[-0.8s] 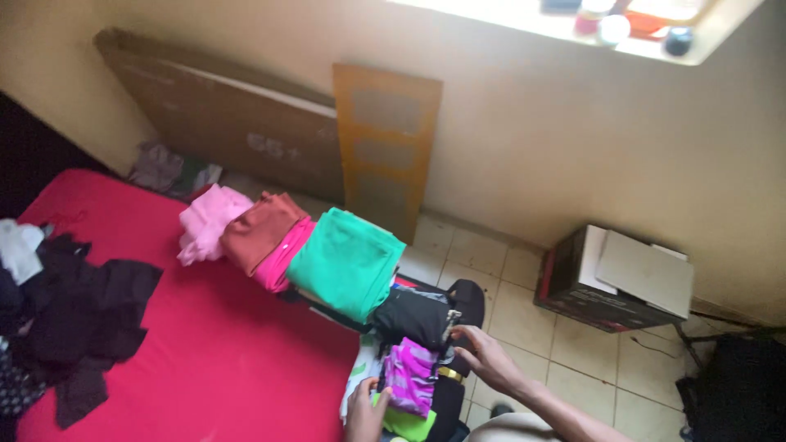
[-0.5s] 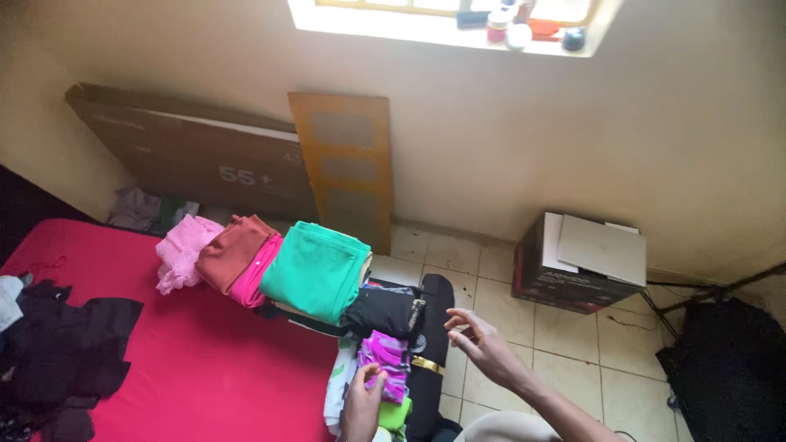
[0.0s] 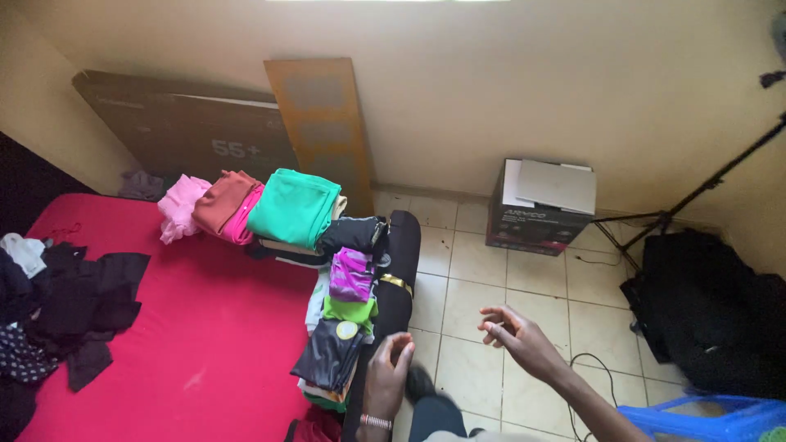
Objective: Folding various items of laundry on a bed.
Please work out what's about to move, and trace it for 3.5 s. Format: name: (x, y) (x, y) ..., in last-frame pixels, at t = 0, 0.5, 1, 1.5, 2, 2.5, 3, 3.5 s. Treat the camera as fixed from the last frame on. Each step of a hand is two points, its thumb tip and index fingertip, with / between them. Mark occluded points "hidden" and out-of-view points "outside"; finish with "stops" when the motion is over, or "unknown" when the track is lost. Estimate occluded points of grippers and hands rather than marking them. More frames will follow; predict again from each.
left hand: (409, 351)/(406, 345) outside outside outside outside outside outside outside
right hand: (489, 329)/(482, 318) outside outside outside outside outside outside outside

